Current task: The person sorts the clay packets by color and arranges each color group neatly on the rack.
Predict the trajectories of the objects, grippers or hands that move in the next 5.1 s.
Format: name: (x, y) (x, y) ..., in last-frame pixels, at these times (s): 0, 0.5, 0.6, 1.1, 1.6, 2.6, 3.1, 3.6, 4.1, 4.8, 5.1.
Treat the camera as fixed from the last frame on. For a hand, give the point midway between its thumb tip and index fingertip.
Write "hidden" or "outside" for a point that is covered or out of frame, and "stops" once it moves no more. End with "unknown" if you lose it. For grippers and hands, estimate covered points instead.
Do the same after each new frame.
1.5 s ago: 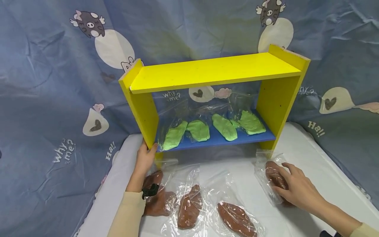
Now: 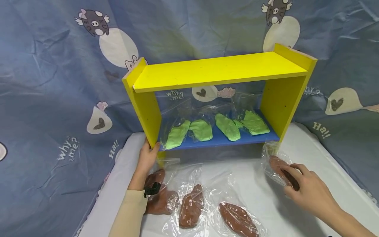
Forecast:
bagged brown clay: (284, 173) (293, 160) (294, 157) (312, 120) (299, 69) (260, 60) (265, 61) (267, 62) stops
right hand: (280, 176) (290, 164) (293, 160) (312, 123) (301, 75) (259, 60) (263, 59) (272, 92) (257, 142) (235, 205) (229, 219)

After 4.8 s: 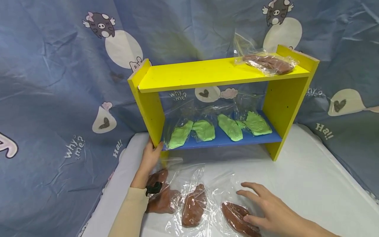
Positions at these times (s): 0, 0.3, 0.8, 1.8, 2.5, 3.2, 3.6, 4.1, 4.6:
bagged brown clay: (240, 219) (238, 218) (238, 215) (244, 203) (251, 174) (251, 114) (245, 80) (238, 61) (239, 66)
right hand: (236, 205) (230, 218) (229, 218) (238, 201) (247, 172) (248, 114) (240, 76) (233, 55) (237, 61)

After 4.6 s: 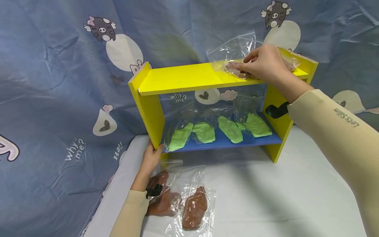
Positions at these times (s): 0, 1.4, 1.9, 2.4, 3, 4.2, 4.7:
bagged brown clay: (195, 209) (195, 209) (195, 209) (197, 206) (198, 206) (163, 153) (132, 86)
left hand: (156, 139) (153, 137) (160, 158) (197, 205) (199, 212) (156, 159) (119, 94)
right hand: (236, 63) (285, 100) (281, 121) (269, 139) (263, 147) (257, 146) (257, 143)

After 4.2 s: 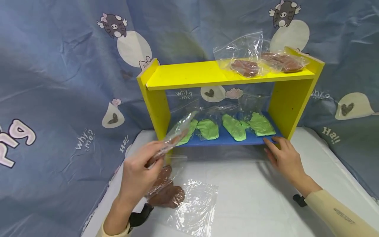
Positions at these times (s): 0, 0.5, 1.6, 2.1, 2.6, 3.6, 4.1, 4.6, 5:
bagged brown clay: (168, 145) (141, 79) (169, 69) (169, 70) (171, 70) stops
left hand: (161, 151) (129, 86) (172, 73) (176, 70) (176, 70) (170, 137) (176, 167) (175, 201) (171, 199)

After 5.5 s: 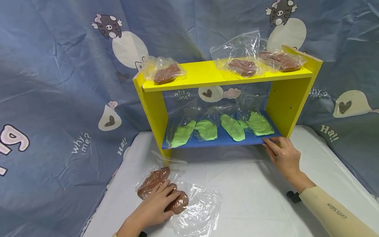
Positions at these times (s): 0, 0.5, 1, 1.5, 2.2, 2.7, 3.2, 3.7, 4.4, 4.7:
bagged brown clay: (175, 201) (178, 201) (179, 194) (185, 181) (183, 116) (200, 61) (198, 74) (197, 74) (200, 67) (200, 68)
left hand: (173, 202) (176, 201) (178, 195) (181, 184) (176, 122) (189, 61) (187, 71) (187, 79) (202, 70) (207, 77)

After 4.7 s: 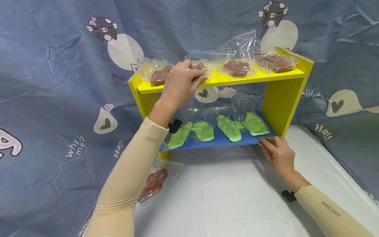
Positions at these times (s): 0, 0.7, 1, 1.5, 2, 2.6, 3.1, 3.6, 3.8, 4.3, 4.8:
bagged brown clay: (152, 185) (152, 185) (152, 185) (152, 185) (152, 185) (152, 184) (152, 184) (153, 181) (153, 181) (153, 178) (138, 158)
left hand: (202, 78) (176, 94) (162, 112) (155, 141) (143, 165) (147, 191) (147, 192) (144, 189) (142, 187) (143, 182) (130, 162)

